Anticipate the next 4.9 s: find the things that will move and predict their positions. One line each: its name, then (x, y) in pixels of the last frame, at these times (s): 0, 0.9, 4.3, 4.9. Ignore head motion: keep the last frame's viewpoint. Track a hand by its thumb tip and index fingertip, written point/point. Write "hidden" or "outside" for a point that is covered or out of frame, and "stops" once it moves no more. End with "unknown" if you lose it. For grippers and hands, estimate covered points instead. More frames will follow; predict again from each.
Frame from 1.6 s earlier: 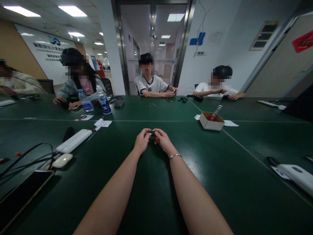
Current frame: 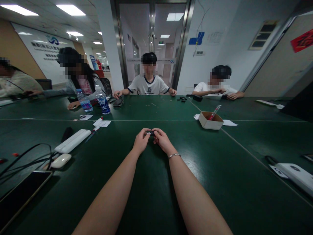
small black plastic gadget: (152, 133) (152, 133) (185, 152) (155, 137)
right hand: (153, 131)/(152, 131) (153, 131)/(152, 131) (180, 155)/(178, 153) (155, 139)/(155, 139)

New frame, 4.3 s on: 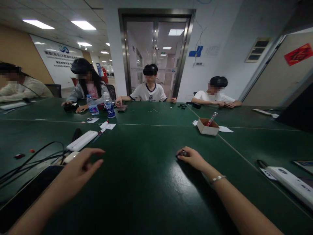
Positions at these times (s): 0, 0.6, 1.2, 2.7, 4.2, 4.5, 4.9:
small black plastic gadget: (183, 153) (157, 140) (158, 139) (155, 136) stops
right hand: (179, 156)/(177, 154) (156, 142)/(156, 141) (155, 140)/(156, 138) (157, 138)/(156, 133) stops

